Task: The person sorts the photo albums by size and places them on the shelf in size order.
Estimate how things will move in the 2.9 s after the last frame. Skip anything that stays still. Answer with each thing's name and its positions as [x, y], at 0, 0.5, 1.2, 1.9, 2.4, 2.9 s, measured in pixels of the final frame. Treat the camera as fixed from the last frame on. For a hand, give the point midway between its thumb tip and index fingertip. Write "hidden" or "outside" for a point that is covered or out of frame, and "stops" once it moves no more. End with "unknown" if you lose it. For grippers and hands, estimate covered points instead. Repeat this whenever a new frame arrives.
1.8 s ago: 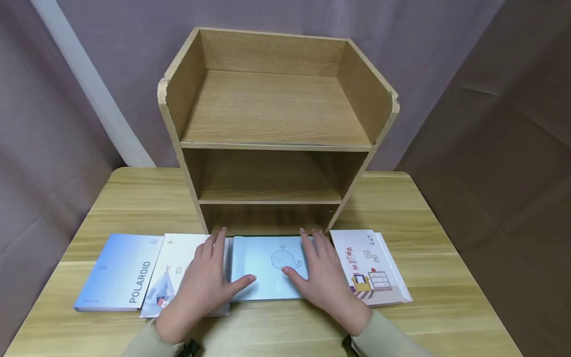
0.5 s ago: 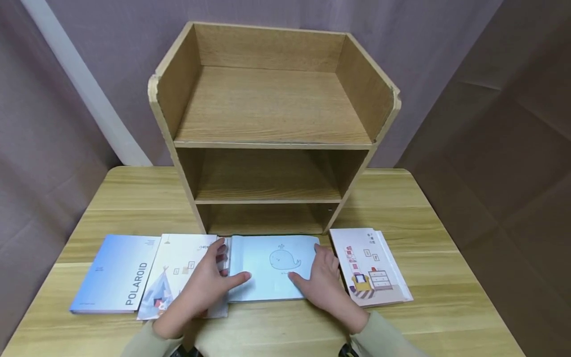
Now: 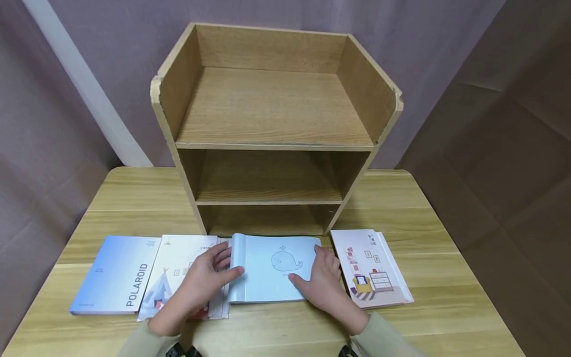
light blue whale photo album: [276, 268] [276, 270] [270, 267] [263, 254] [268, 244] [279, 222]
left hand: [246, 254] [260, 265] [248, 259] [233, 250] [234, 245] [233, 241]
right hand: [314, 259] [315, 258] [320, 252] [315, 262] [327, 254] [341, 234]

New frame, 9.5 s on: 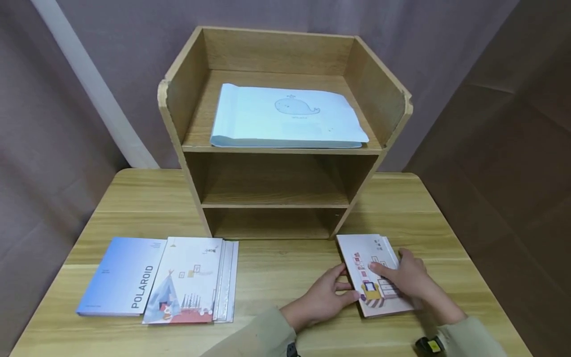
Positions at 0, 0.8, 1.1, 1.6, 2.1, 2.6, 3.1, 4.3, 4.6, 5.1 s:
white photo album with yellow armchair cover: [375, 274] [376, 280] [359, 279] [325, 271] [299, 251] [291, 243] [286, 236] [261, 208] [260, 203] [249, 199]
left hand: [362, 275] [362, 281] [344, 275] [310, 271] [290, 262] [285, 257] [276, 249] [252, 223] [249, 220] [237, 215]
right hand: [395, 255] [397, 258] [379, 258] [350, 250] [331, 231] [326, 224] [319, 222] [296, 240] [300, 228] [291, 223]

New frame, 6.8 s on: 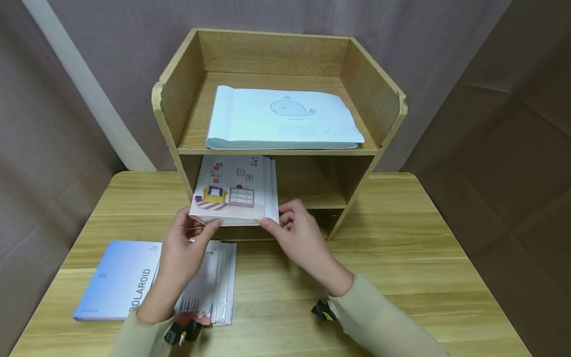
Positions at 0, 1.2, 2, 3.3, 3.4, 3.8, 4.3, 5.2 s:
white photo album with blue tent cover: [199, 283] [199, 283] [199, 283] [187, 281] [187, 282] [189, 283] [191, 284] [220, 290]
left hand: [221, 214] [209, 204] [207, 212] [186, 255] [186, 257] [195, 263] [199, 261] [212, 266]
right hand: [280, 216] [279, 214] [268, 225] [248, 259] [248, 259] [238, 268] [235, 268] [257, 264]

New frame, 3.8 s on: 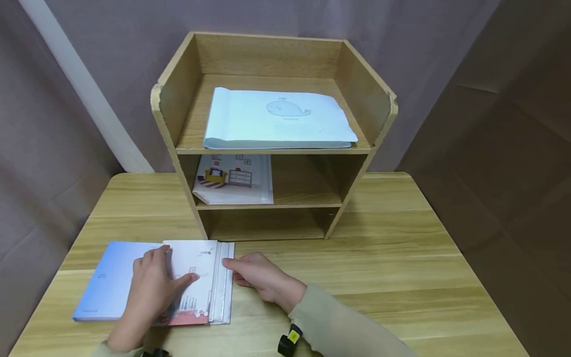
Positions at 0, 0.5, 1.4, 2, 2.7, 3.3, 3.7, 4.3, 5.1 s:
white photo album with blue tent cover: [187, 281] [190, 282] [218, 288] [247, 276] [271, 241] [277, 229] [276, 220] [277, 205] [281, 201]
left hand: [193, 262] [198, 261] [211, 265] [232, 253] [253, 248] [258, 240] [258, 232] [260, 217] [269, 224]
right hand: [236, 267] [233, 267] [254, 263] [280, 256] [308, 230] [314, 217] [313, 222] [306, 241] [309, 238]

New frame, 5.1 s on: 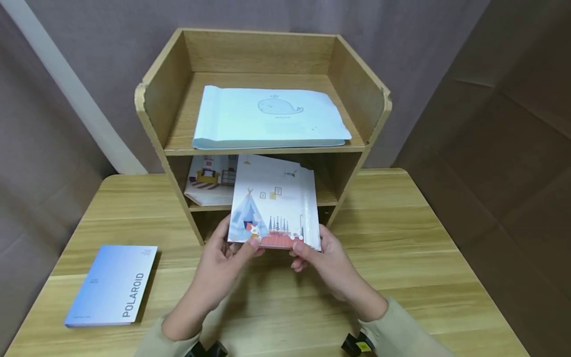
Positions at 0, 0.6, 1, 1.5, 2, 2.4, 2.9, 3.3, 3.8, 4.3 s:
white photo album with blue tent cover: [275, 201] [284, 197] [289, 188] [293, 182] [292, 178] stops
left hand: [263, 225] [275, 223] [283, 216] [288, 212] [290, 205] [292, 203] [289, 207] [277, 224] [255, 239] [230, 247]
right hand: [304, 238] [316, 230] [319, 220] [312, 216] [310, 209] [312, 204] [311, 206] [298, 219] [280, 230] [262, 241]

